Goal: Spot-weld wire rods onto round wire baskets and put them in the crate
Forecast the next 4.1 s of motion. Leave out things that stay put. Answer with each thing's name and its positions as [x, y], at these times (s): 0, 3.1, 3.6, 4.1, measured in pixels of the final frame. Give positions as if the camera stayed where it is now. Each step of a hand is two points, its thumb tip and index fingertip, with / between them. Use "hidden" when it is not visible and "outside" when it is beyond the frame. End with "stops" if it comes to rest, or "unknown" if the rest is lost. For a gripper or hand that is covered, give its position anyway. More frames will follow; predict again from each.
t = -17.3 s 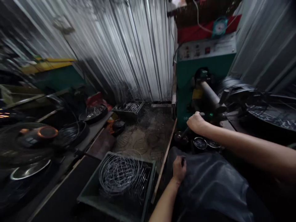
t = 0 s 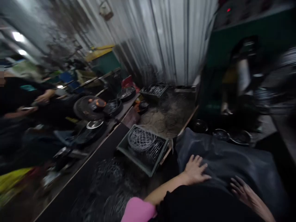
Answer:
thin wire ring: hidden outside [255, 132] [273, 138]
left hand: [211, 178]/[208, 163] [194, 149]/[192, 140] [199, 150]/[197, 141] [227, 136]/[223, 132]
right hand: [244, 183]/[236, 172] outside [257, 153]/[250, 153] [268, 160]/[256, 155]

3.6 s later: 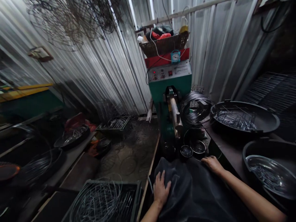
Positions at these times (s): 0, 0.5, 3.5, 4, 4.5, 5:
round wire basket: [96, 200] [96, 200] [98, 195] [134, 158] [181, 186] [179, 186]
thin wire ring: [197, 144] [205, 146] hidden hidden [211, 163] [212, 158]
left hand: [168, 183]/[164, 172] [182, 157]/[179, 154] [89, 190]/[91, 186] [113, 170]/[109, 170] [158, 182]/[158, 180] [159, 183]/[155, 175]
right hand: [203, 162]/[201, 163] [210, 166]/[204, 165] unknown

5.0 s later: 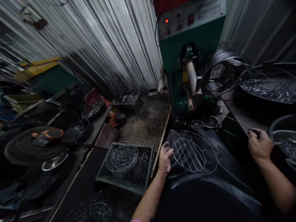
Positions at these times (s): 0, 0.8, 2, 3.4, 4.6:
round wire basket: [191, 154] [188, 152] [197, 145] [192, 143] [202, 123]
thin wire ring: [233, 131] [191, 149] [199, 145] [193, 142] [203, 122]
left hand: [172, 149]/[168, 143] [165, 145]/[170, 146] [172, 139]/[174, 142] [178, 144]/[170, 137] [198, 130]/[192, 124]
right hand: [250, 131]/[248, 129] [210, 167]/[204, 166] [218, 153]/[216, 152] [207, 142]/[207, 142] [212, 118]/[211, 121]

